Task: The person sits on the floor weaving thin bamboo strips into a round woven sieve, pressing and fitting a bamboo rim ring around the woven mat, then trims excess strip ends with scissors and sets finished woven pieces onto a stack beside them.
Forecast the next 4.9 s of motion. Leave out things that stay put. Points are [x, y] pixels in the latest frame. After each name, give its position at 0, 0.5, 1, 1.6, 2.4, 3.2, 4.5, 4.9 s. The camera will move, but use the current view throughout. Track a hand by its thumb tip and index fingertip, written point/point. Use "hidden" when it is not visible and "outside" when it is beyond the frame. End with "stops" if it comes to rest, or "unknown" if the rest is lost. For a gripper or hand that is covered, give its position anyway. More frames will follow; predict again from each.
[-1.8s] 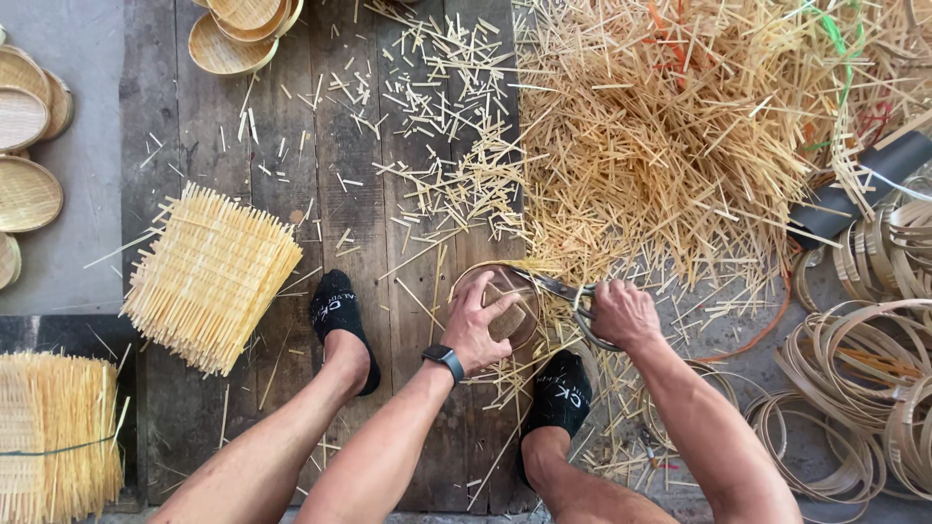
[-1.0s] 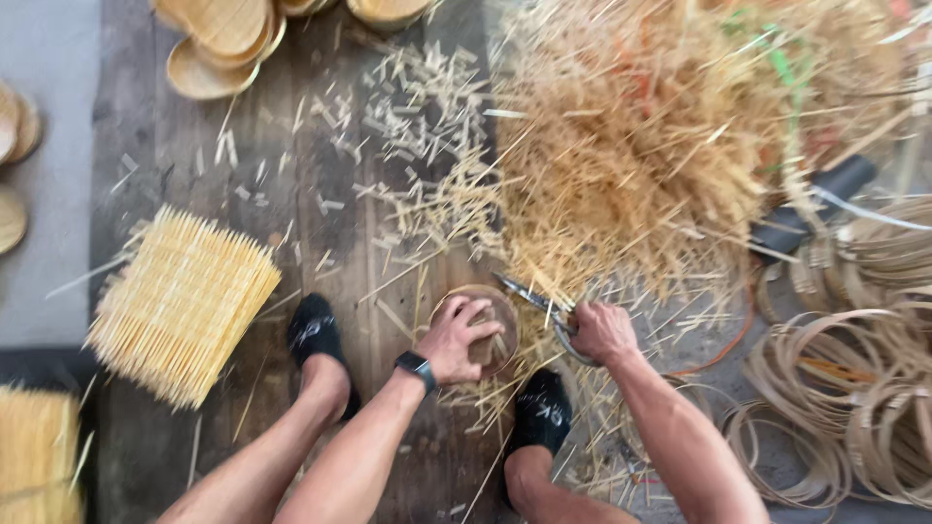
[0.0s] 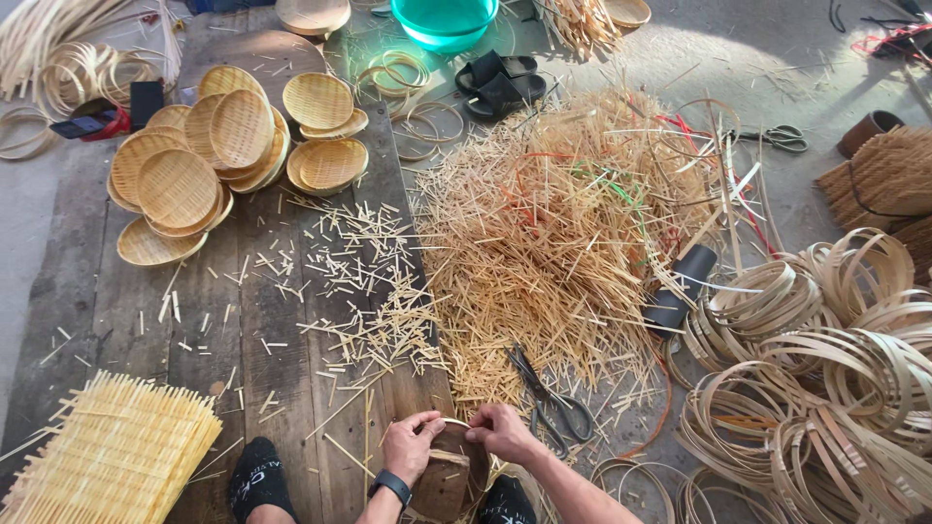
round wooden mold with block handle: [444, 473] [451, 464] [434, 437] [430, 433] [441, 414] [480, 419] [471, 460] [445, 440]
round woven bamboo sieve: [450, 424] [451, 418] [435, 395] [429, 388] [426, 381] [389, 434] [261, 229] [197, 185]
left hand: [440, 422]/[435, 415] [420, 453]/[412, 448] [417, 462]/[424, 454] [412, 459]/[413, 454] [417, 381]/[417, 381] [360, 454]/[360, 442] [263, 302]/[267, 302] [417, 426]/[431, 429]
right hand: [469, 434]/[474, 430] [484, 446]/[481, 450] [471, 451]/[467, 458] [458, 457]/[455, 471] [426, 427]/[459, 401] [495, 435]/[489, 409] [496, 464]/[487, 435] [478, 422]/[459, 414]

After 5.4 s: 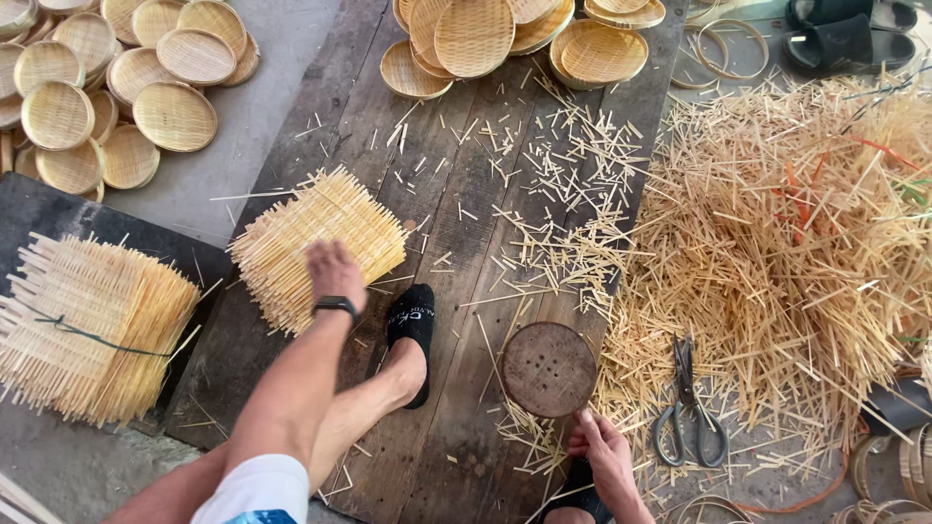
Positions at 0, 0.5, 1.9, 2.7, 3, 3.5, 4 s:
woven bamboo sieve mat: [320, 245] [341, 230] [552, 373] [538, 376] [532, 377] [523, 382] [557, 385]
thin bamboo rim ring: hidden hidden outside outside outside outside [750, 455]
square woven bamboo mat: hidden [336, 238] [372, 279] stops
left hand: [345, 271]/[332, 225] [364, 271]/[360, 266] [498, 349]/[494, 344] [500, 377]/[523, 326] [512, 415]/[545, 383] [499, 434]/[535, 395] [594, 387]/[617, 389]
right hand: [587, 414]/[576, 419] [590, 413]/[577, 409] [607, 390]/[602, 377] [579, 393]/[586, 388] [586, 396]/[587, 393] outside [741, 489]/[731, 475]

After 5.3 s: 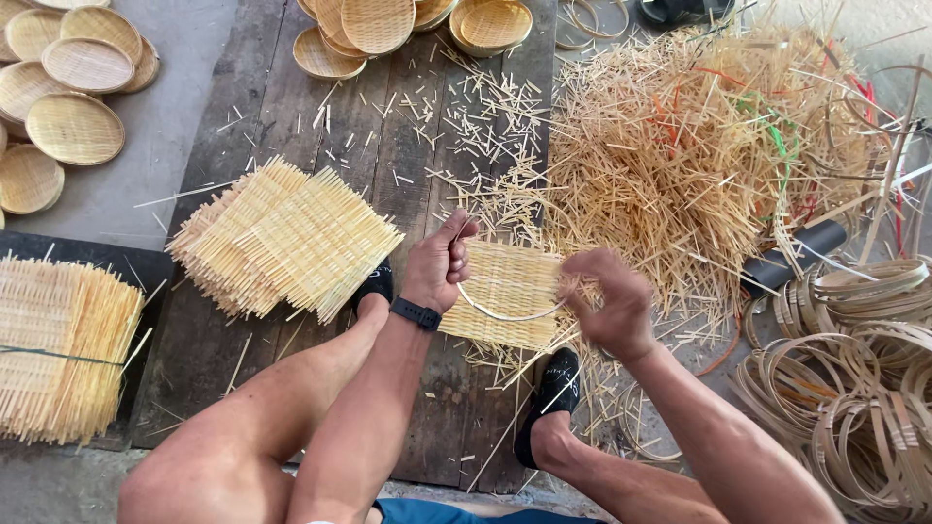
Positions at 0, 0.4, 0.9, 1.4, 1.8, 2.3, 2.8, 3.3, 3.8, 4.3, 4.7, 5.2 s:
woven bamboo sieve mat: [504, 293] [504, 293] [504, 293] [504, 293] [504, 293] [504, 293] [504, 293] [529, 290] [512, 307] [507, 315] [487, 286] [482, 278]
thin bamboo rim ring: [510, 284] [522, 302] [502, 298] [496, 304] [496, 302] [497, 304] [499, 306] [515, 300] [510, 308] [504, 315] hidden hidden
left hand: [459, 215]/[472, 232] [492, 237]/[481, 260] [466, 273]/[466, 271] [452, 297]/[447, 290] [456, 288]/[451, 284] [463, 289]/[457, 287] [460, 291]/[455, 287] [501, 277]/[499, 275] [499, 276]/[498, 277] [500, 279]/[494, 276] [477, 329]/[490, 316] [514, 330]/[489, 278]
right hand: [553, 276]/[561, 269] [558, 250]/[562, 281] [546, 292]/[550, 289] [533, 308]/[539, 303] [533, 308]/[538, 298] [534, 306]/[541, 303] [534, 306]/[541, 296] [464, 356]/[477, 307] [513, 276]/[511, 271] [515, 265]/[520, 278] [637, 334]/[642, 334] [599, 353]/[627, 335]

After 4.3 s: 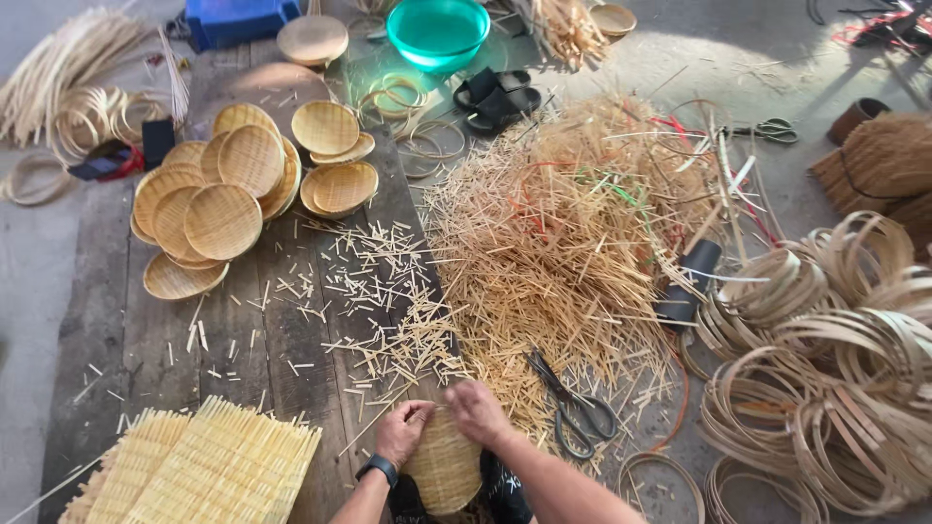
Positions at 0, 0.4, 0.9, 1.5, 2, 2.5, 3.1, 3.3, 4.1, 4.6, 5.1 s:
large metal scissors: [568, 402] [563, 400] [555, 396] [529, 431] [516, 420] [521, 419] [522, 423] [521, 422] [510, 419] [524, 424] [523, 421]
round wooden mold with block handle: hidden [440, 427] [435, 444] [451, 433] [457, 440] [461, 443] [447, 440] [445, 439] [453, 440] [446, 445] [451, 449]
woven bamboo sieve mat: [443, 460] [406, 444] [398, 437] [427, 394] [433, 398] [440, 401] [436, 398] [438, 396] [437, 399] stops
left hand: [435, 405]/[430, 403] [430, 475]/[436, 455] [467, 456]/[420, 415] [487, 465]/[429, 410] [478, 468]/[437, 408] [475, 481]/[453, 409] [470, 474]/[450, 414] [476, 459]/[433, 414] [465, 472]/[442, 414] [462, 483]/[449, 415] [469, 482]/[460, 423]
right hand: [441, 389]/[452, 398] [579, 411]/[585, 406] [565, 430]/[582, 399] [531, 454]/[556, 433] [535, 429]/[551, 409] [538, 425]/[543, 406] [541, 425]/[547, 408] [539, 429]/[550, 408] [529, 430]/[541, 405] [541, 414]/[550, 410] [546, 427]/[550, 410]

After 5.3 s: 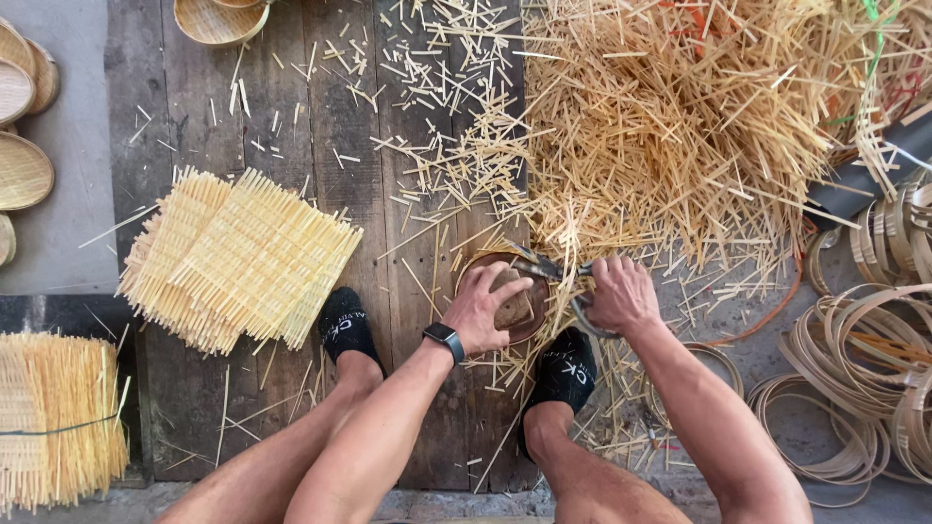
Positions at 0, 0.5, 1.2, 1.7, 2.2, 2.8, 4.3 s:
large metal scissors: [568, 279] [572, 282] [563, 282] [655, 351] [673, 184] [628, 265] [628, 265]
round wooden mold with block handle: [504, 297] [496, 295] [499, 300] [485, 293] [480, 297] [505, 310] [498, 288]
left hand: [501, 335]/[528, 282] [513, 324]/[498, 261] [486, 335]/[530, 288] [514, 318]/[466, 253] [464, 257]/[447, 247] [514, 260]/[503, 255] [484, 311]/[487, 306]
right hand: [591, 296]/[606, 275] [596, 297]/[606, 276] [590, 303]/[611, 279] [631, 368]/[652, 363] [668, 200]/[691, 209] [535, 284]/[537, 287] [530, 304]/[525, 312]

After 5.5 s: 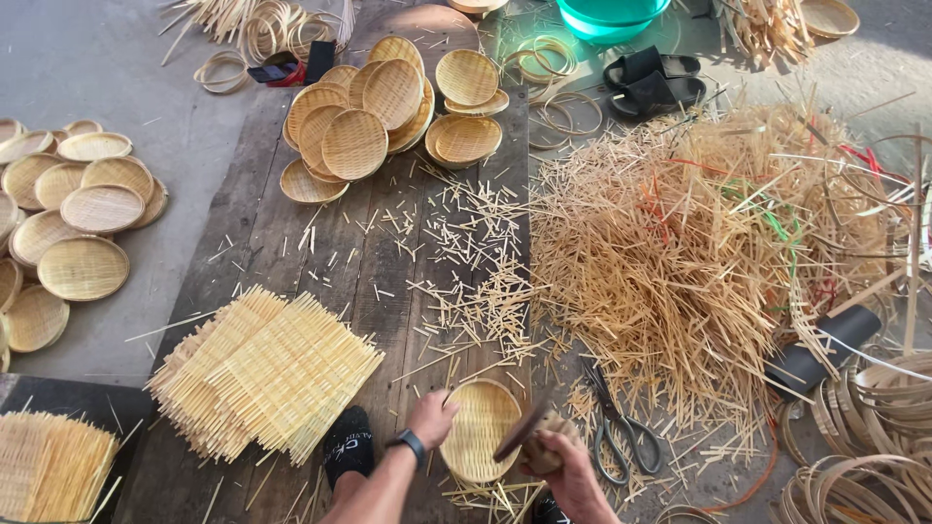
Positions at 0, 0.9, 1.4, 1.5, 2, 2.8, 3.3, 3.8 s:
round wooden mold with block handle: [530, 437] [502, 426] [484, 418] [485, 418] [469, 413] [469, 413] [469, 413] hidden
woven bamboo sieve mat: [479, 431] [470, 56] stops
square woven bamboo mat: [296, 377] [296, 377] [295, 367] [297, 369] [292, 333] [502, 397] [318, 350] [278, 363]
square woven bamboo mat: hidden hidden hidden hidden hidden [485, 456] [522, 386] [494, 420]
left hand: [461, 396]/[457, 400] [476, 408]/[475, 412] [352, 402]/[312, 358] [351, 404]/[311, 359] [328, 348]/[330, 327] [427, 400]/[431, 400] [274, 382]/[253, 391] [452, 414]/[448, 406]
right hand: [546, 436]/[544, 422] [559, 417]/[532, 423] [528, 438]/[516, 454] [530, 440]/[518, 455] [549, 426]/[532, 434] [549, 408]/[550, 398] [564, 394]/[558, 386] [540, 415]/[538, 406]

